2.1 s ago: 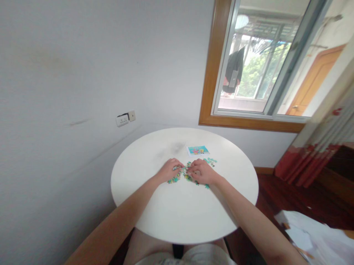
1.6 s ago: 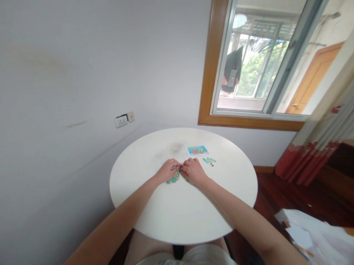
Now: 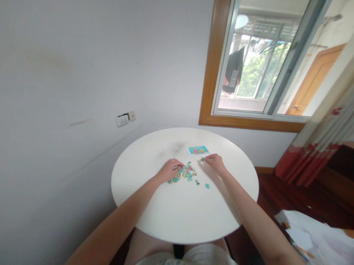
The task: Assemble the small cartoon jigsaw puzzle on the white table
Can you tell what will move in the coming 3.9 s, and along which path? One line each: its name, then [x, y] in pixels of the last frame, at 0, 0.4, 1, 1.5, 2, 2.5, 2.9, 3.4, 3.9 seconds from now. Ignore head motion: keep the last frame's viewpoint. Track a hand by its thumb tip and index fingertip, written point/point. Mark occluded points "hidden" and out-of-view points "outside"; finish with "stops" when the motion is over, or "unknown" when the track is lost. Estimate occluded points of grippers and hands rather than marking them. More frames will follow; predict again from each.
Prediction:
right hand: [206, 158]/[204, 160] [211, 159]/[210, 160] [209, 163]/[208, 161] [207, 165]/[205, 162] [208, 164]/[206, 162] [206, 163]/[206, 163] [205, 163]/[204, 162] [196, 169]/[193, 168] [189, 167]/[190, 165]

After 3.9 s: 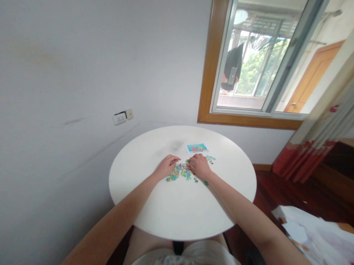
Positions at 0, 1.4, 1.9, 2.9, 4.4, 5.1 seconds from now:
turquoise jigsaw piece: hidden hidden hidden [189, 173] [207, 159] hidden
left hand: [176, 162]/[181, 161] [175, 161]/[180, 160] [173, 159]/[177, 159] [170, 162]/[171, 161] [171, 162]/[172, 162] [169, 177]/[170, 172]
right hand: [188, 164]/[189, 163] [198, 166]/[192, 167] [199, 167]/[193, 168] [191, 179]/[191, 179] [208, 161]/[208, 162] [190, 168]/[186, 168]

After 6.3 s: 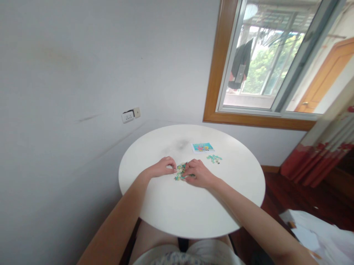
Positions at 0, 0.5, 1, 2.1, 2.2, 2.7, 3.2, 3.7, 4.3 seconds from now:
turquoise jigsaw piece: hidden hidden [187, 176] [211, 158] [212, 158] hidden hidden hidden hidden
right hand: [186, 179]/[183, 178] [187, 176]/[183, 175] [190, 179]/[188, 178] [212, 158]/[212, 160] [214, 159]/[214, 160] [199, 161]/[197, 161] [184, 176]/[178, 174] [181, 175]/[179, 172] [180, 177]/[178, 173]

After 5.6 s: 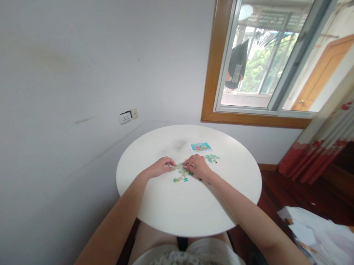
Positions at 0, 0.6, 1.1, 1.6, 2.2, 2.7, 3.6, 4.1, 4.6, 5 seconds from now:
small colorful jigsaw piece: hidden [180, 168] [213, 153] [215, 156] hidden hidden hidden hidden hidden hidden
white-backed jigsaw piece: hidden hidden hidden hidden [204, 155] [213, 153] hidden hidden hidden hidden
green jigsaw piece: hidden hidden hidden hidden hidden hidden [182, 165] [200, 156] [210, 157] hidden
left hand: [174, 168]/[175, 167] [175, 168]/[175, 167] [174, 168]/[175, 166] [175, 168]/[176, 165] [174, 167]/[176, 165] [173, 167]/[176, 165] [179, 166]/[177, 166] [174, 159]/[176, 160] [174, 162]/[175, 162] [174, 166]/[175, 165]
right hand: [187, 166]/[184, 165] [180, 173]/[180, 169] [214, 152]/[211, 153] [216, 156]/[214, 156] [204, 157]/[202, 158] [210, 153]/[209, 153] [185, 164]/[183, 164] [200, 156]/[199, 158] [212, 156]/[212, 158] [197, 160]/[194, 158]

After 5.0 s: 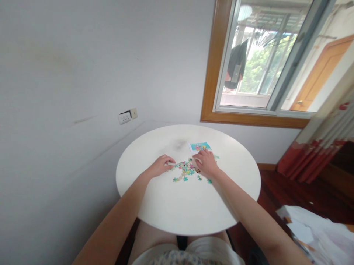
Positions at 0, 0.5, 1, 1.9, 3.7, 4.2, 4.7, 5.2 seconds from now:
small colorful jigsaw piece: hidden hidden hidden hidden [206, 153] [216, 151] hidden hidden
left hand: [173, 166]/[175, 164] [175, 164]/[176, 164] [176, 165]/[178, 162] [178, 165]/[181, 165] [181, 166]/[181, 166] [181, 166]/[181, 166] [178, 164]/[179, 164] [181, 168]/[183, 166]
right hand: [196, 160]/[193, 158] [187, 171]/[181, 170] [188, 167]/[182, 163] [192, 167]/[184, 166] [204, 154]/[204, 154] [216, 150]/[214, 151] [192, 164]/[186, 161] [195, 164]/[192, 164]

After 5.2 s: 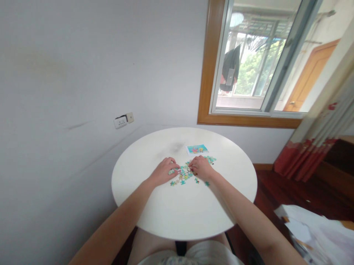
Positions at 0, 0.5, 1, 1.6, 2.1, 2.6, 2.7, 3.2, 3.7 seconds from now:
turquoise jigsaw piece: hidden hidden hidden [181, 168] [181, 168] [204, 155] [211, 156] [212, 156] hidden
left hand: [179, 172]/[180, 169] [177, 171]/[177, 170] [176, 168]/[175, 167] [174, 169]/[175, 168] [174, 169]/[175, 168] [174, 170]/[175, 168] [174, 170]/[175, 168] [174, 169]/[176, 168] [171, 166]/[175, 167]
right hand: [193, 168]/[189, 168] [193, 167]/[191, 167] [190, 169]/[191, 168] [184, 172]/[181, 170] [184, 172]/[182, 171] [206, 156]/[204, 156] [210, 156]/[208, 157] [212, 156]/[210, 157] [195, 165]/[192, 165]

